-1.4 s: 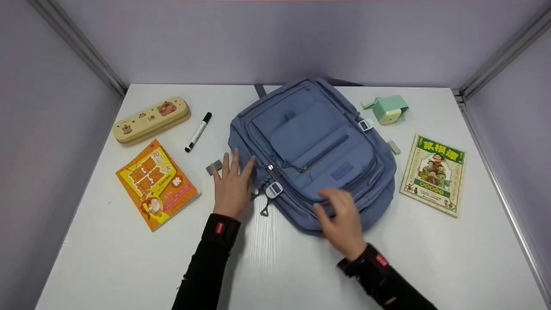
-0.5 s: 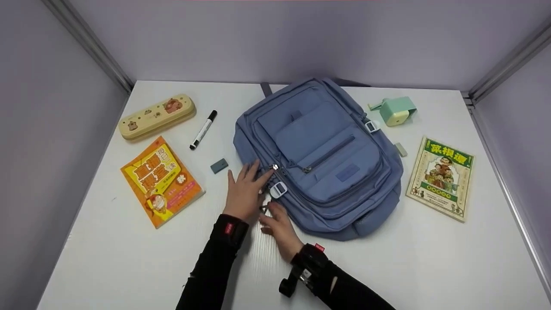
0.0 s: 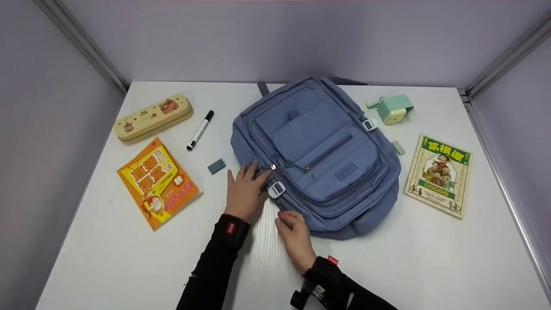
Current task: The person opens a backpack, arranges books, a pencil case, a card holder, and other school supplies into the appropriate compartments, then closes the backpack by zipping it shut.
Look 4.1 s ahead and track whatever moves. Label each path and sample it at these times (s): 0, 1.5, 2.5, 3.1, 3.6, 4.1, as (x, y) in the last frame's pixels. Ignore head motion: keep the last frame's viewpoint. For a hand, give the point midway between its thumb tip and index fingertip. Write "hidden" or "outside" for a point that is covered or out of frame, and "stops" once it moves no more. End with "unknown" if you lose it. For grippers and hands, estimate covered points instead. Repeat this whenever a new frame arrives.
left hand: (267, 182) (268, 183) (267, 183) (301, 195) (336, 222) (328, 220)
right hand: (276, 216) (288, 221) (379, 216) (374, 220) (371, 224) (379, 218)

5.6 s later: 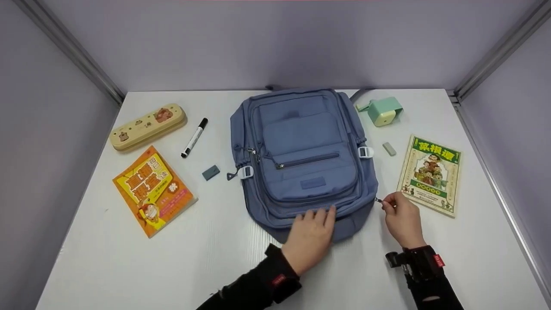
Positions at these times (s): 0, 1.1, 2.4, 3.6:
left hand: (329, 222) (320, 226) (230, 205) (147, 219)
right hand: (384, 204) (380, 164) (366, 178) (354, 182)

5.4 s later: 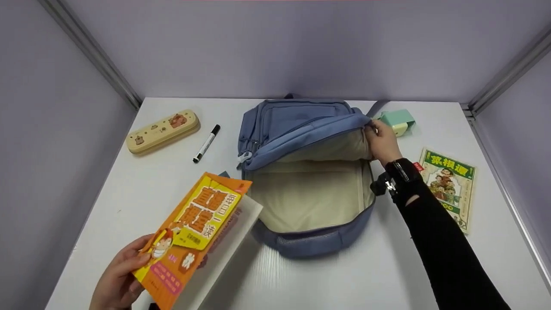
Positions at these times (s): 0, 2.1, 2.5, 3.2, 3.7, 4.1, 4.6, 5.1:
green and cream book: (447, 188) (447, 188) (447, 188) (443, 187) (443, 186) (445, 188) (450, 190) (430, 210)
right hand: (363, 128) (363, 136) (364, 159) (456, 204) (454, 215) (463, 211) (468, 207) (461, 228)

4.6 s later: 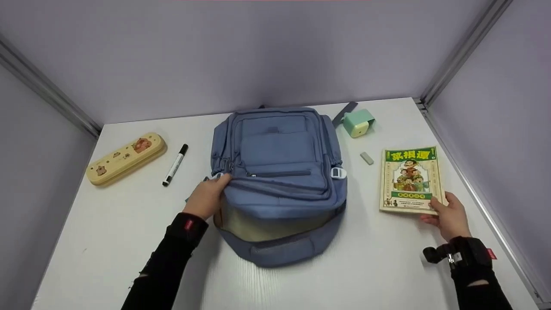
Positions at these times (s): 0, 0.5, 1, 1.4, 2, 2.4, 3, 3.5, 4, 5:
blue backpack: (280, 183) (280, 181) (280, 179) (280, 179) (279, 178) (278, 178) (276, 177) (276, 177) (279, 175) (280, 168)
green and cream book: (412, 181) (394, 203) (326, 215) (287, 197) (271, 189) (271, 189) hidden hidden hidden hidden
left hand: (224, 185) (222, 156) (223, 153) (222, 153) (222, 155) (219, 172) (231, 220) (269, 244) (249, 231) (275, 240)
right hand: (431, 193) (426, 215) (354, 216) (311, 194) (300, 184) (349, 180) (339, 178) (336, 183) (331, 204) (339, 173)

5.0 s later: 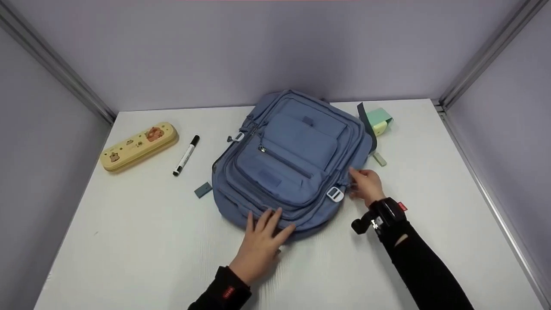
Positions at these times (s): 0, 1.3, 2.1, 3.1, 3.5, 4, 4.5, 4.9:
left hand: (283, 236) (243, 213) (316, 212) (304, 227) (270, 233) (248, 234) (250, 234) (241, 234)
right hand: (351, 172) (333, 199) (327, 195) (329, 190) (332, 188) (339, 185) (281, 215) (285, 219)

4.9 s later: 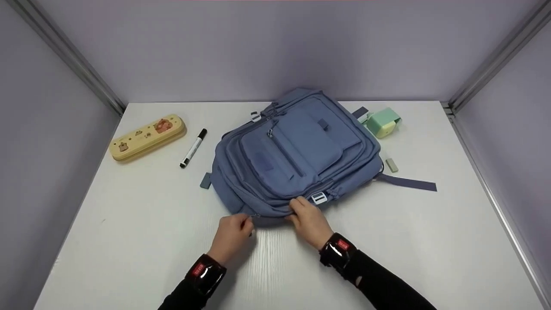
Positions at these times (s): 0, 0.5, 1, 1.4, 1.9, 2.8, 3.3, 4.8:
blue backpack: (296, 156) (298, 161) (301, 162) (301, 162) (301, 167) (300, 174) (299, 173) (292, 164)
left hand: (246, 226) (232, 219) (241, 225) (244, 227) (237, 231) (225, 192) (226, 179) (277, 192)
right hand: (290, 214) (320, 211) (347, 203) (280, 217) (285, 223) (318, 231) (318, 232) (356, 197)

